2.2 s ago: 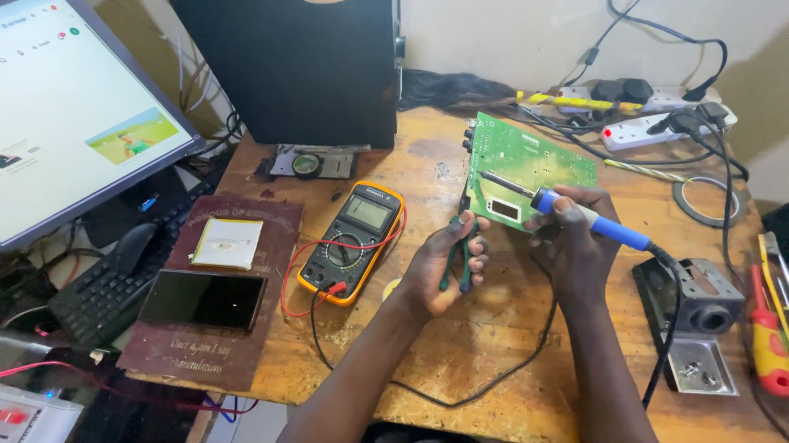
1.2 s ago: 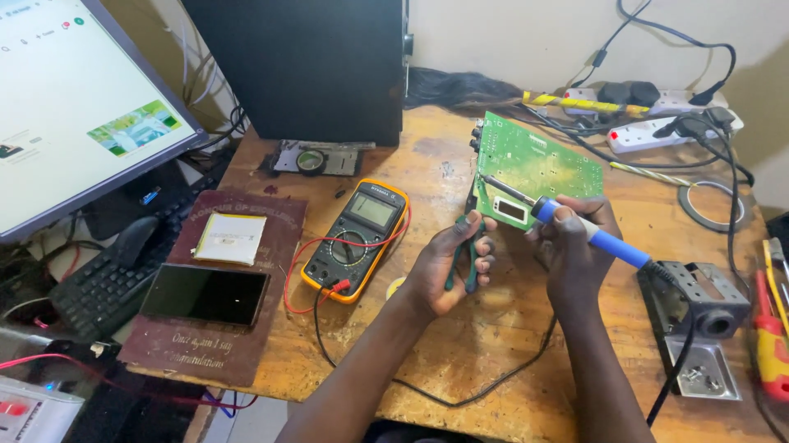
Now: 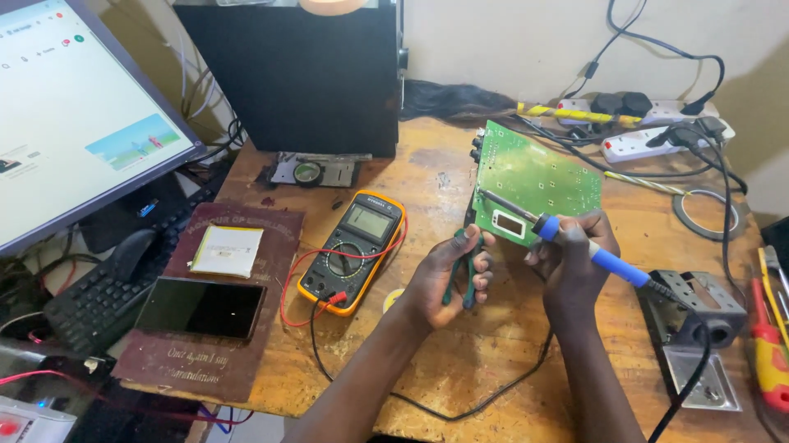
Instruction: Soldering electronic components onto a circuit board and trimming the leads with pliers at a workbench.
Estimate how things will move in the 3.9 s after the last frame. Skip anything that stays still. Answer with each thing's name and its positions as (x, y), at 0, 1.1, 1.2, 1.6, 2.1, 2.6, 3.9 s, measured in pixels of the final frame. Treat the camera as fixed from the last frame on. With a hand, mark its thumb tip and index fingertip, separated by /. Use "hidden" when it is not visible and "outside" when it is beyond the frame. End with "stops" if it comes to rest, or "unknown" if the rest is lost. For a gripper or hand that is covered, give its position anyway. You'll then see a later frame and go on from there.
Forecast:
left hand: (473, 226)/(492, 241) (460, 227)/(491, 242) (460, 227)/(492, 242) stops
right hand: (568, 219)/(563, 225) (582, 213)/(568, 223) (582, 213)/(568, 222) (585, 217)/(567, 222) (587, 214)/(569, 217) (586, 217)/(570, 221) (582, 219)/(566, 221)

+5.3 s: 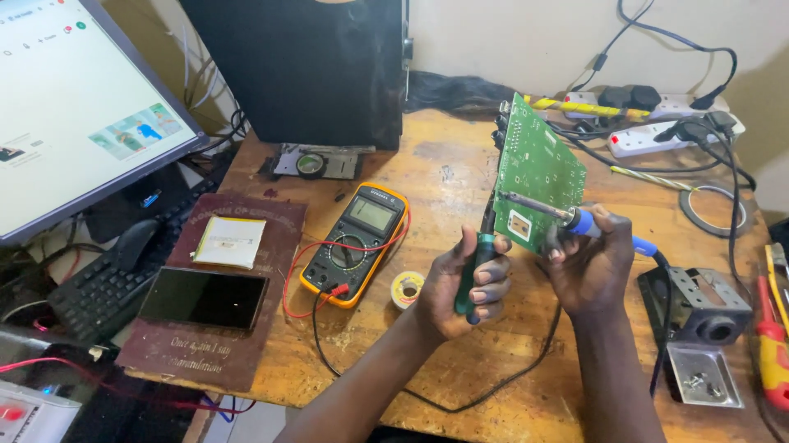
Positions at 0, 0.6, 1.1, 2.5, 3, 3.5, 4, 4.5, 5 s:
green circuit board: (536, 172) (535, 172) (535, 172) (536, 171) (537, 171) (534, 172) (525, 173) stops
blue soldering iron: (588, 224) (588, 224) (585, 223) (583, 225) (584, 224) (586, 225) (578, 228) (578, 221) (568, 220)
green-handled pliers: (478, 260) (479, 260) (478, 259) (476, 257) (478, 257) (477, 251) (469, 255) (463, 254) (457, 253)
left hand: (463, 225)/(500, 246) (468, 226)/(506, 248) (464, 225)/(503, 247) (461, 225)/(497, 246) (464, 225)/(499, 247) (485, 239)/(501, 248) (465, 232)/(498, 251) (462, 230)/(491, 251) (454, 230)/(484, 250)
right hand: (598, 210)/(576, 216) (599, 208)/(577, 219) (599, 207)/(578, 219) (593, 211)/(574, 213) (594, 210)/(573, 217) (600, 211)/(576, 208) (593, 213)/(568, 209) (591, 208)/(569, 200) (577, 207)/(558, 203)

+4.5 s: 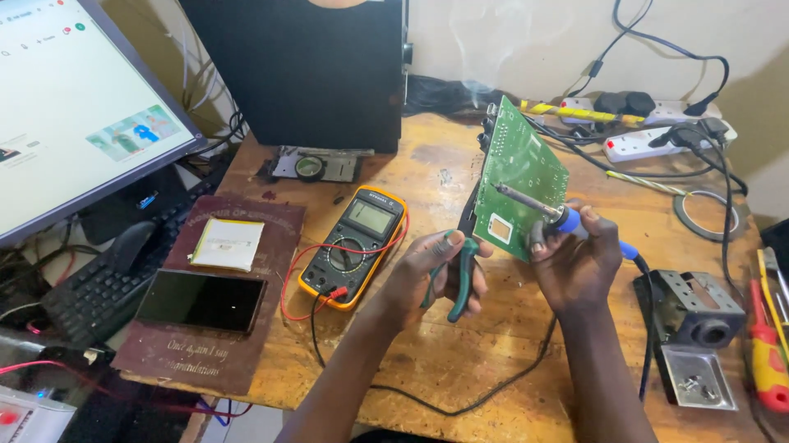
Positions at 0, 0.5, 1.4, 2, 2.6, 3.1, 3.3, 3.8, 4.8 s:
green circuit board: (519, 176) (515, 176) (512, 175) (511, 175) (512, 177) (503, 171) (503, 176) (537, 189) (580, 203)
blue soldering iron: (572, 223) (563, 222) (556, 234) (556, 230) (571, 216) (544, 213) (549, 216) (702, 280) (784, 379)
green-handled pliers: (460, 255) (454, 254) (451, 256) (449, 255) (452, 251) (467, 248) (466, 246) (483, 254) (513, 263)
left hand: (459, 232)/(487, 252) (451, 231)/(480, 251) (446, 233)/(475, 253) (445, 233)/(473, 254) (456, 241)/(477, 251) (477, 244)/(489, 238) (474, 238)/(485, 234) (485, 248)/(487, 256) (508, 254)/(515, 259)
right hand: (585, 210)/(564, 202) (572, 209)/(553, 206) (562, 223)/(550, 215) (563, 218)/(549, 211) (590, 208)/(570, 195) (517, 222)/(536, 200) (513, 232)/(545, 203) (682, 262)/(700, 264) (768, 366)/(774, 359)

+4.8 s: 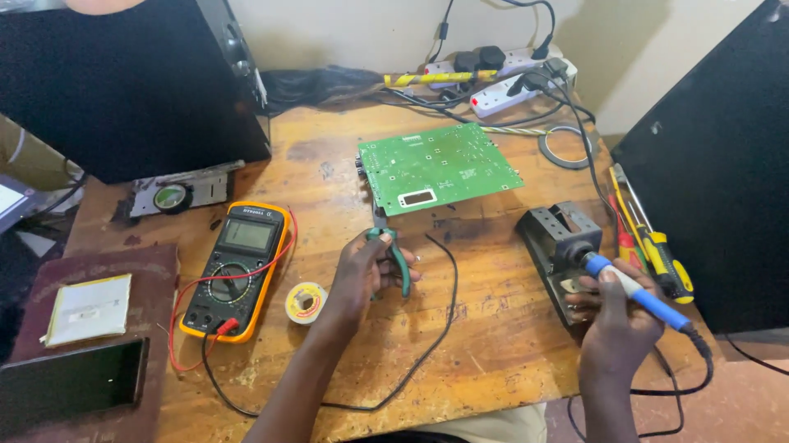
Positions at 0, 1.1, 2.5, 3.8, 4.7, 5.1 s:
green circuit board: (438, 167) (421, 167) (398, 142) (382, 160) stops
blue soldering iron: (620, 282) (580, 304) stops
green-handled pliers: (385, 244) (372, 244) (355, 252) (304, 296) stops
left hand: (385, 234)/(397, 237) (380, 235)/(388, 233) (363, 270)/(345, 219) (406, 196)/(409, 207) (395, 195)/(406, 202) (409, 207)/(420, 213)
right hand: (613, 272)/(618, 265) (415, 206)/(452, 184) (415, 179)/(404, 156) (412, 190)/(410, 182) (404, 191)/(407, 186) (407, 194)/(407, 184)

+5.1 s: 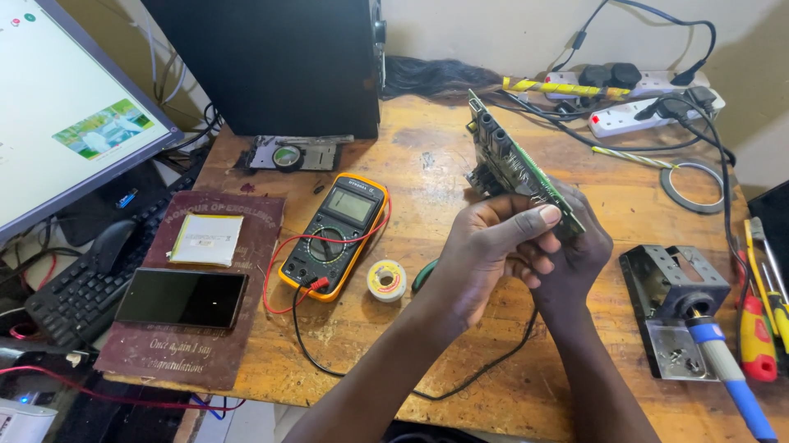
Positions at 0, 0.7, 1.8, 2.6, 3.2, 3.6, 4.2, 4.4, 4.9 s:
green circuit board: (518, 161) (504, 164) (537, 161) (556, 167) (544, 164) (547, 153) (575, 169) (578, 167) (568, 165)
left hand: (552, 212)/(555, 221) (507, 219)/(517, 221) (536, 202)/(542, 211) (510, 207)/(511, 213) (512, 198)/(505, 177) (597, 221)/(551, 204) (495, 178)/(490, 181) (487, 174)/(477, 180) (511, 191)/(534, 184)
right hand: (536, 199)/(538, 188) (509, 209)/(521, 184) (544, 220)/(555, 179) (567, 204)/(576, 184) (557, 204)/(568, 183) (572, 210)/(573, 185) (590, 197)/(595, 184) (593, 196)/(599, 184) (581, 197)/(588, 185)

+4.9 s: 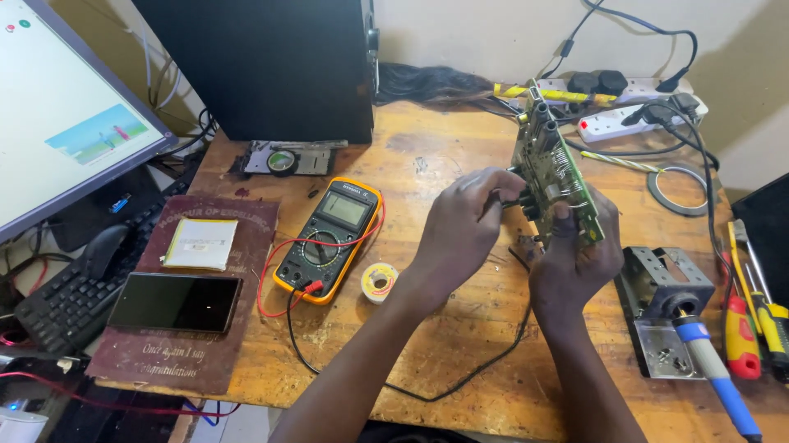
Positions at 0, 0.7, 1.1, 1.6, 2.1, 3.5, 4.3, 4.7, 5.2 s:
green circuit board: (555, 170) (554, 168) (558, 165) (551, 166) (551, 166) (541, 155) (537, 154) (541, 152) (543, 150)
green-handled pliers: hidden hidden hidden hidden hidden (458, 248) (474, 226) (483, 242) (494, 248)
left hand: (501, 196)/(523, 188) (567, 197)/(568, 198) (558, 187)/(565, 198) (554, 195)/(560, 196) (561, 195)/(563, 201) (456, 259)/(435, 257) (467, 246)/(466, 244) (484, 264)/(466, 262) (491, 273)/(472, 275)
right hand: (567, 201)/(574, 189) (565, 201)/(570, 191) (571, 201)/(570, 193) (568, 202)/(569, 192) (565, 204)/(567, 193) (535, 202)/(546, 173) (527, 204)/(533, 170) (532, 203)/(541, 167) (538, 215)/(544, 168)

